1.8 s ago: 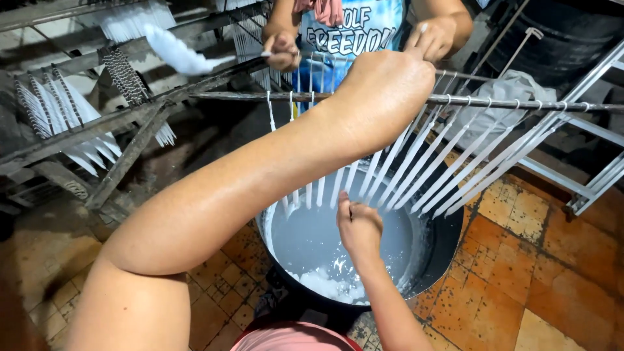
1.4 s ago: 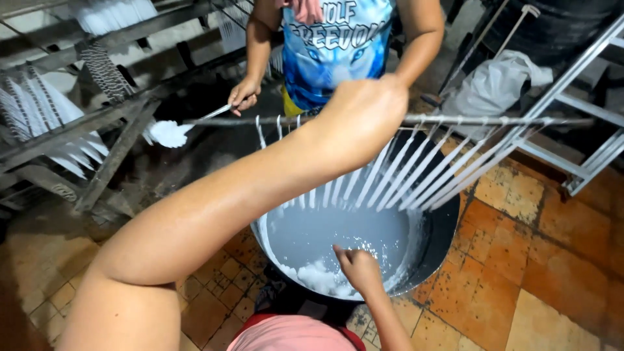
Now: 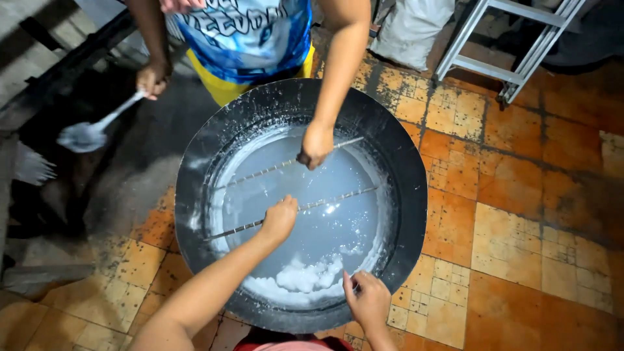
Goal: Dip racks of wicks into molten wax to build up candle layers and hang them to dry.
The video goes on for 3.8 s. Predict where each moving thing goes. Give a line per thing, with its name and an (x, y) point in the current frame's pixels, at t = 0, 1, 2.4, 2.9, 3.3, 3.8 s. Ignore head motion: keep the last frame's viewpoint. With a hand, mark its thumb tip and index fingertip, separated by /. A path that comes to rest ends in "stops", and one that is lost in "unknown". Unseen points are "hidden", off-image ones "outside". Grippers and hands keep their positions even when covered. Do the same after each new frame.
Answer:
rod of hanging white candles: (295, 210) (294, 206) (335, 313) (296, 200) (299, 190) (289, 207)

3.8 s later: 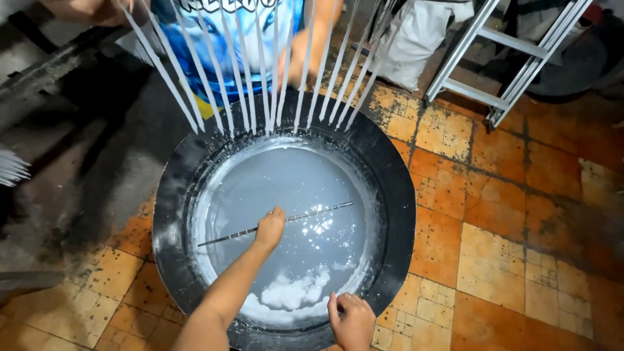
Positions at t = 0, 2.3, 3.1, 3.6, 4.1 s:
rod of hanging white candles: (278, 222) (334, 224) (285, 201) (277, 207) (280, 206)
left hand: (274, 224)/(279, 219) (432, 104)/(353, 103) (275, 196)/(278, 196) (273, 205)/(277, 202) (264, 178)/(270, 178)

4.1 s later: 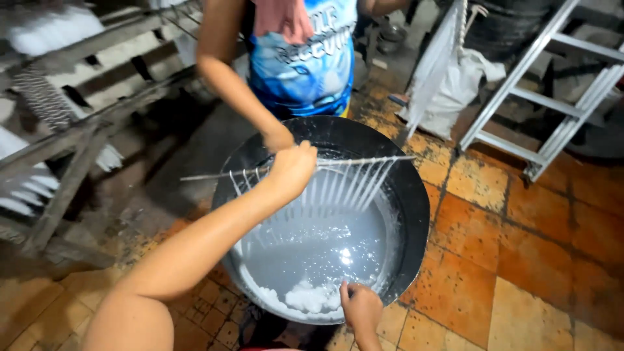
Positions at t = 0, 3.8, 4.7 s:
rod of hanging white candles: (312, 185) (2, 166) (315, 237)
left hand: (304, 161)/(308, 162) outside (311, 237)/(313, 236)
right hand: (345, 282)/(349, 302) (282, 311)/(285, 301) (349, 302)/(345, 307)

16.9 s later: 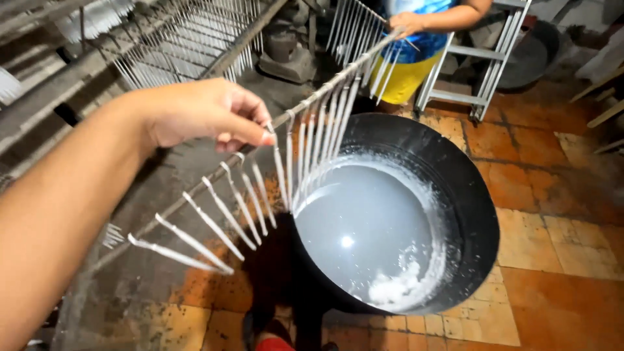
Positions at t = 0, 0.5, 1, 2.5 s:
rod of thin wax-coated wicks: (283, 156) (379, 163) (404, 186) (469, 198)
left hand: (270, 145)/(265, 142) (385, 154)/(378, 150) (411, 179)/(403, 174) (456, 187)/(449, 182)

